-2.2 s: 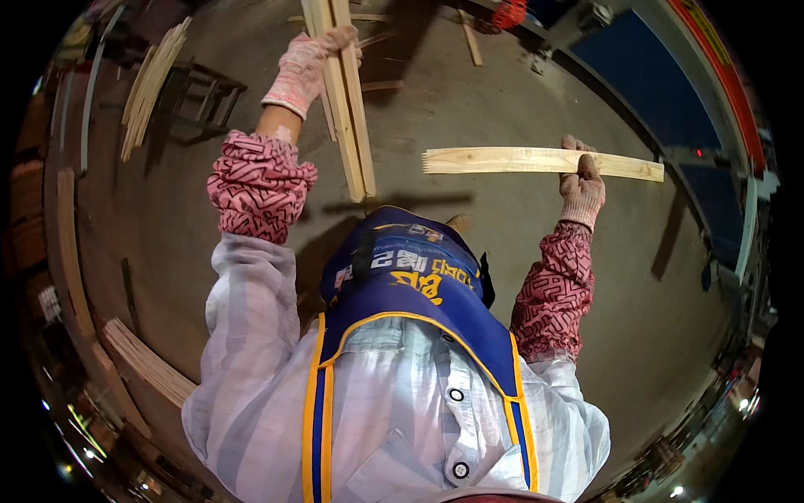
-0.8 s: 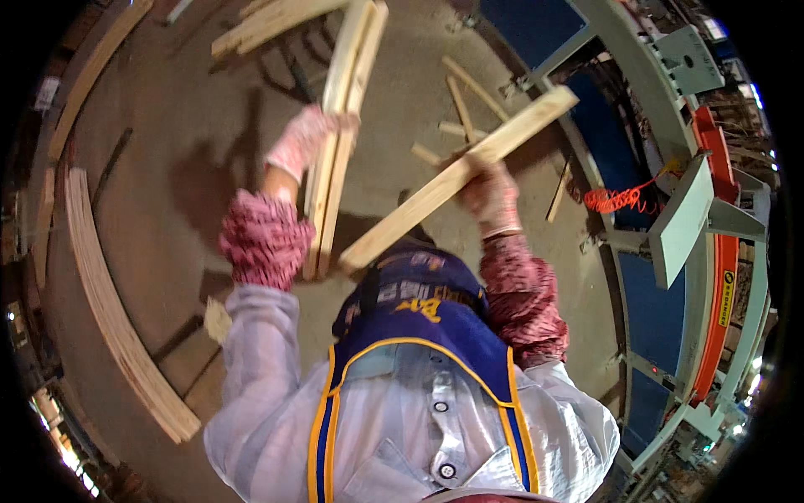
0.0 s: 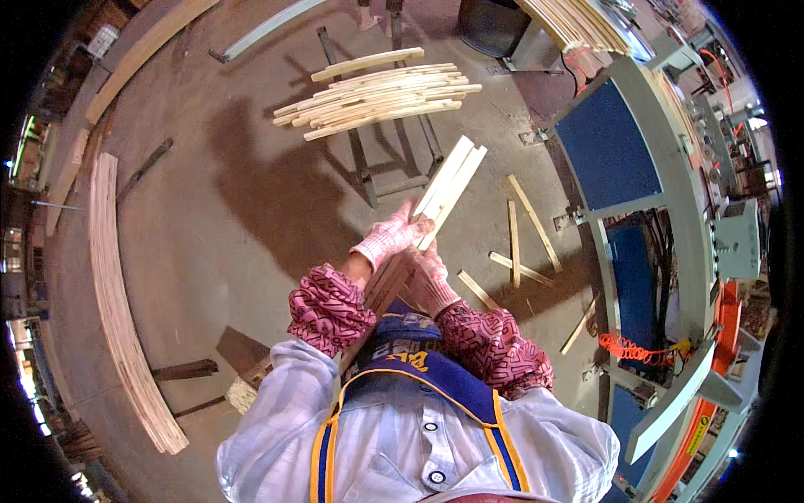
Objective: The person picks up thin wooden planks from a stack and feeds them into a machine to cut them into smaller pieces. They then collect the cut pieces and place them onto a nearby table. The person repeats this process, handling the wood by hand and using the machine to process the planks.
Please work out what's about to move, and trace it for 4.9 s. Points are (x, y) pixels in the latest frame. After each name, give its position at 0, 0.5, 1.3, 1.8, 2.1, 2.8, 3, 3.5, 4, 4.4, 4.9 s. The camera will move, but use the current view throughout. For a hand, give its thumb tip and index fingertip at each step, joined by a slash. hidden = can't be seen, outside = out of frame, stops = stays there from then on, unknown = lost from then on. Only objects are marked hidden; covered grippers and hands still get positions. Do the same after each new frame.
bundle of short wooden sticks: (412, 233) (416, 166) (394, 131) hidden hidden hidden hidden (347, 44) stops
short wooden stick with jointed end: (425, 236) (423, 158) (409, 122) hidden hidden hidden hidden hidden hidden hidden hidden
left hand: (429, 222)/(409, 204) (424, 164)/(405, 137) (401, 125)/(413, 105) (414, 112)/(430, 97) (428, 175)/(457, 162) (414, 301)/(434, 311) (395, 312)/(417, 327) (362, 75)/(363, 61) (320, 101)/(320, 99) (407, 64)/(410, 63) (466, 61)/(463, 60)
right hand: (403, 246)/(416, 235) (390, 182)/(398, 181) (440, 208)/(443, 212) (440, 198)/(452, 210) (391, 244)/(410, 257) (261, 310)/(262, 321) (289, 319)/(290, 330) (411, 304)/(424, 311) (428, 62)/(451, 57) (670, 171)/(683, 198) (590, 51)/(601, 49)

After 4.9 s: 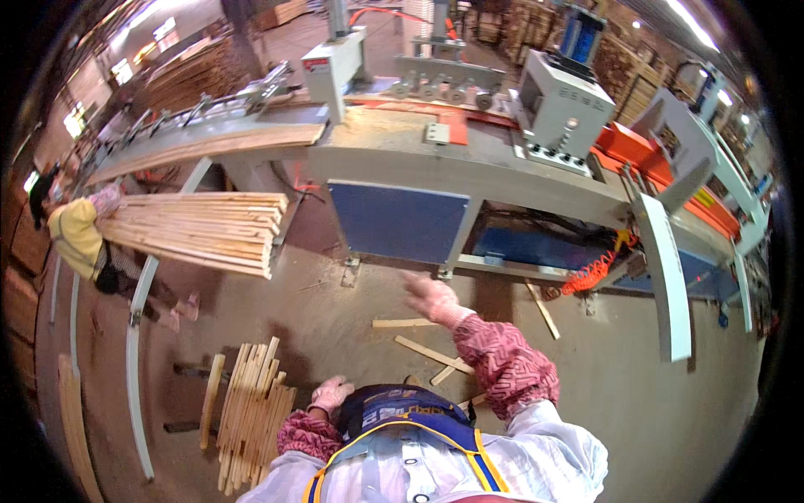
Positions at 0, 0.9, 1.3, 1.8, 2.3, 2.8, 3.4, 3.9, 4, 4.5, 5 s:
bundle of long wooden strips: (201, 151) (201, 151) (201, 151) (201, 151) (201, 151) (179, 160) (186, 158) (184, 163) (184, 166) (192, 164) (233, 169)
left hand: (352, 389)/(342, 379) (321, 381)/(315, 377) (313, 389)/(309, 386) (92, 328)/(59, 323) (198, 253)/(162, 255) (215, 258)/(182, 259) (216, 256)/(184, 259) (219, 260)/(188, 260) (217, 260)/(186, 260) (213, 260)/(185, 256) (258, 201)/(243, 193)
right hand: (407, 301)/(404, 275) (388, 316)/(389, 299) (359, 314)/(361, 299) (365, 241)/(365, 231) (299, 161)/(293, 149) (281, 168)/(276, 163) (278, 160)/(268, 149) (269, 162)/(270, 158) (274, 169)/(270, 159) (272, 177)/(265, 155) (278, 176)/(263, 163)

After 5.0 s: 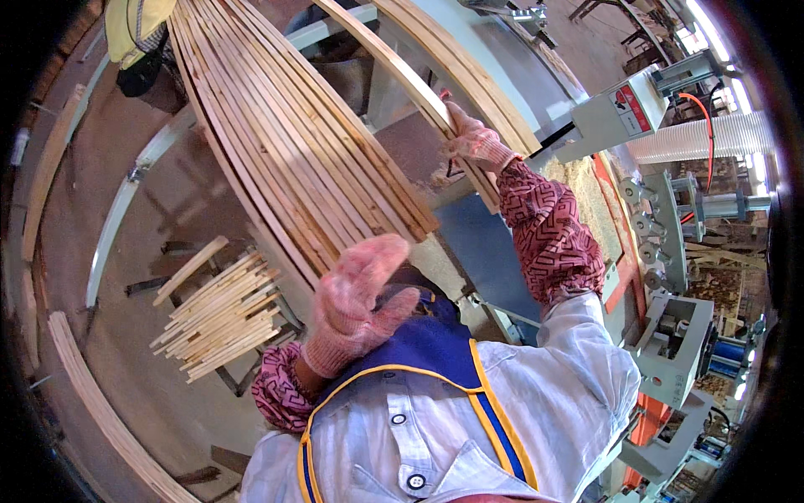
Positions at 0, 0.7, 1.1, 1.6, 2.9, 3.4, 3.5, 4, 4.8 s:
bundle of long wooden strips: (396, 65) (379, 56) (377, 17) (352, 26) (333, 7) (315, 11) (303, 7) outside outside
long wooden strip: (462, 63) (462, 63) (462, 63) outside outside (329, 1) outside outside outside
left hand: (415, 298)/(401, 247) (460, 216)/(436, 199) (463, 197)/(452, 189) (439, 195)/(439, 182) (443, 195)/(396, 178) (419, 182)/(375, 173) (404, 163)/(362, 153) (316, 96)/(293, 95) (300, 69)/(278, 73)
right hand: (448, 148)/(443, 104) (442, 150)/(444, 125) (428, 141)/(424, 112) (446, 95)/(446, 77) (368, 109)/(365, 86) (347, 109)/(348, 88) (334, 100)/(340, 76) (267, 54)/(290, 43) (252, 31)/(272, 15)

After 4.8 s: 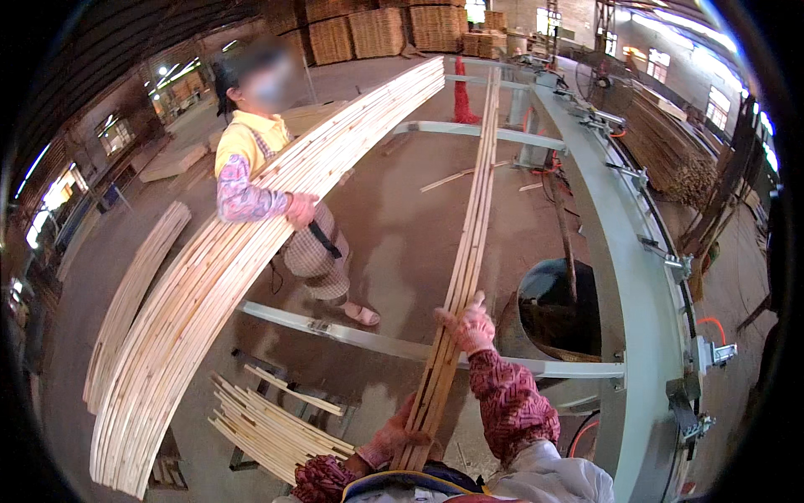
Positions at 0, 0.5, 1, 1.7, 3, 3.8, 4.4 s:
bundle of long wooden strips: (472, 239) (383, 297) (386, 254) (414, 166) (385, 184) (223, 357) (233, 397)
long wooden strip: (481, 239) (440, 274) (439, 244) (440, 183) (417, 194) (274, 352) (291, 380)
left hand: (430, 440)/(418, 398) (403, 451)/(396, 403) (400, 464)/(396, 418) (412, 428)/(377, 390) (384, 459)/(352, 417) outside/(321, 472) outside/(333, 462)
right hand: (438, 313)/(482, 298) (433, 308)/(460, 291) (426, 321)/(473, 301) (420, 254)/(435, 241) (395, 286)/(431, 278) (406, 479)/(420, 468) (385, 473)/(393, 456)

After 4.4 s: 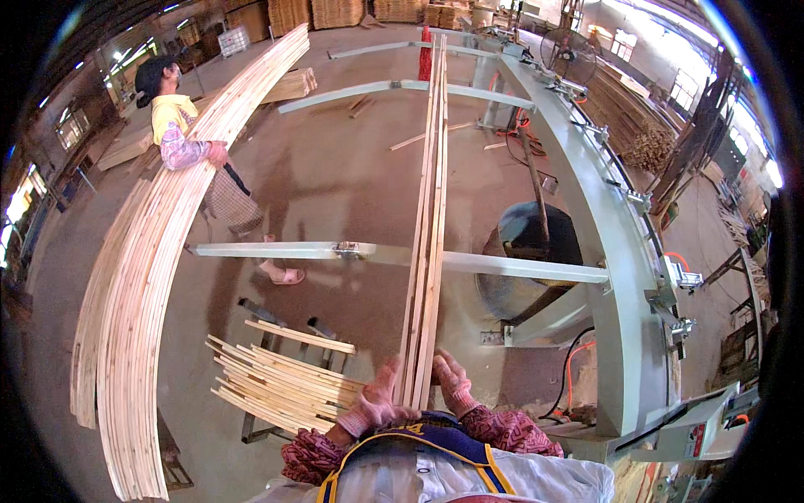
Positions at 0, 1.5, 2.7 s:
bundle of long wooden strips: (428, 220) (450, 216) outside
long wooden strip: (438, 220) (460, 216) outside
left hand: (416, 419)/(394, 358) (444, 384)/(417, 340) outside
right hand: (436, 359)/(434, 348) (440, 348)/(440, 328) outside

